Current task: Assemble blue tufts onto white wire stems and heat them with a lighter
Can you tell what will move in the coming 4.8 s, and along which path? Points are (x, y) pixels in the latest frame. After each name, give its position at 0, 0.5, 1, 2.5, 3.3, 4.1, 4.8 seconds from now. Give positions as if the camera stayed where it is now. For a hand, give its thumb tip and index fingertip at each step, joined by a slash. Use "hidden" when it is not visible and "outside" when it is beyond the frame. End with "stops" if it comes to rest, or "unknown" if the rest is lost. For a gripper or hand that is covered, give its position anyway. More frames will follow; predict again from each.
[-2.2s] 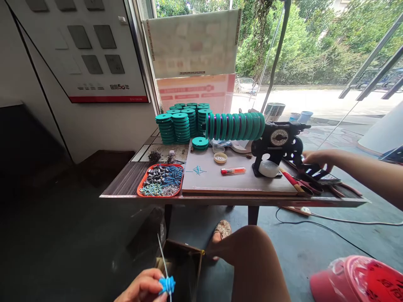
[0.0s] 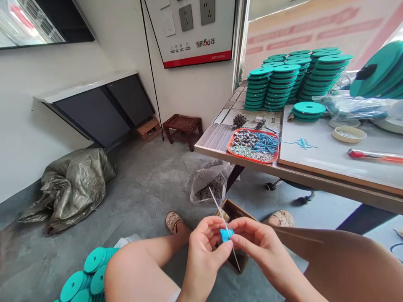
left hand: (234, 243)/(225, 225) (228, 242)/(223, 227) (231, 241)/(226, 236) (235, 239)/(229, 236) (232, 239)/(226, 234) (233, 237)/(227, 227) (229, 237)/(230, 232)
right hand: (230, 236)/(227, 234) (227, 243)/(222, 242) (230, 244)/(224, 240) (232, 242)/(236, 240) (235, 239)/(240, 239) (234, 232)/(232, 229) (231, 234)/(230, 231)

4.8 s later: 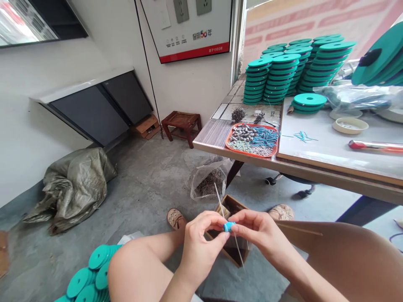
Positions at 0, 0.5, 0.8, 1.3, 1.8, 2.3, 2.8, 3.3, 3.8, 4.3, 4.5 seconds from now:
left hand: (227, 232)/(229, 227) (227, 233)/(239, 227) (230, 232)/(230, 225) (231, 225)/(229, 223) (229, 233)/(233, 233) (229, 238)/(230, 234) (226, 236)/(221, 224) (227, 238)/(224, 226) (230, 240)/(234, 237) (227, 238)/(235, 241) (227, 239)/(234, 241)
right hand: (229, 229)/(229, 226) (229, 231)/(229, 228) (231, 223)/(232, 224) (232, 229)/(232, 224) (245, 264)/(230, 257) (243, 280)/(236, 278) (241, 268)/(234, 250) (240, 228)/(237, 222) (233, 235)/(236, 226) (240, 230)/(234, 233) (239, 231)/(234, 234)

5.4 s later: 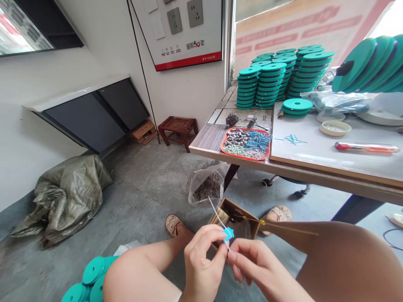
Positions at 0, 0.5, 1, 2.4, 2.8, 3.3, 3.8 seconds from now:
blue tuft bundle on white wire stem: (229, 234) (229, 234) (230, 240) (230, 237) (232, 239) stops
left hand: (223, 242)/(229, 240) (226, 239)/(223, 231) (230, 241)/(225, 232) (232, 239)/(224, 231) (238, 244)/(226, 235) (233, 246)/(228, 231) (234, 244)/(237, 243)
right hand: (227, 245)/(238, 269) (225, 247)/(238, 269) (231, 235)/(232, 237) (230, 233)/(234, 235) (229, 241)/(235, 239) (235, 233)/(235, 231) (239, 253)/(234, 248)

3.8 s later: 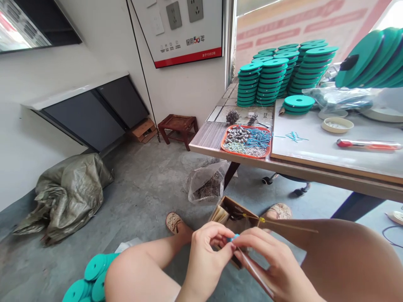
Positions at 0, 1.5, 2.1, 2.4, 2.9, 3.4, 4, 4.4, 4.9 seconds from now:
blue tuft bundle on white wire stem: (234, 239) (225, 260) (235, 253) (233, 250) (231, 243) (238, 251) (238, 248) (233, 238) (274, 139)
left hand: (234, 242)/(236, 241) (225, 249)/(223, 254) (233, 243)/(233, 250) (233, 245)/(233, 254) (228, 239)/(226, 240) (237, 254)/(232, 252) (241, 253)/(233, 252) (232, 238)/(225, 237) (275, 138)/(270, 131)
right hand: (239, 251)/(234, 246) (254, 183)/(246, 190) (228, 227)/(233, 244) (229, 228)/(235, 246) (235, 249)/(233, 241) (236, 255)/(239, 257) (240, 260)/(248, 251) (239, 241)/(235, 229) (257, 241)/(254, 237)

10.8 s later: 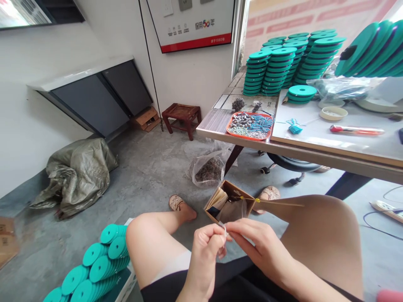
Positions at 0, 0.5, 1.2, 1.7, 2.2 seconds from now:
bare white wire stem: (224, 229) (234, 232) (211, 255) (225, 254) (246, 202)
left hand: (226, 236)/(229, 244) (231, 242)/(231, 248) (228, 240)/(232, 251) (229, 235)/(233, 234) (221, 230)/(225, 227)
right hand: (234, 232)/(225, 233) (239, 237)/(241, 249) (231, 227)/(235, 240) (231, 224)/(232, 232) (254, 197)/(256, 201)

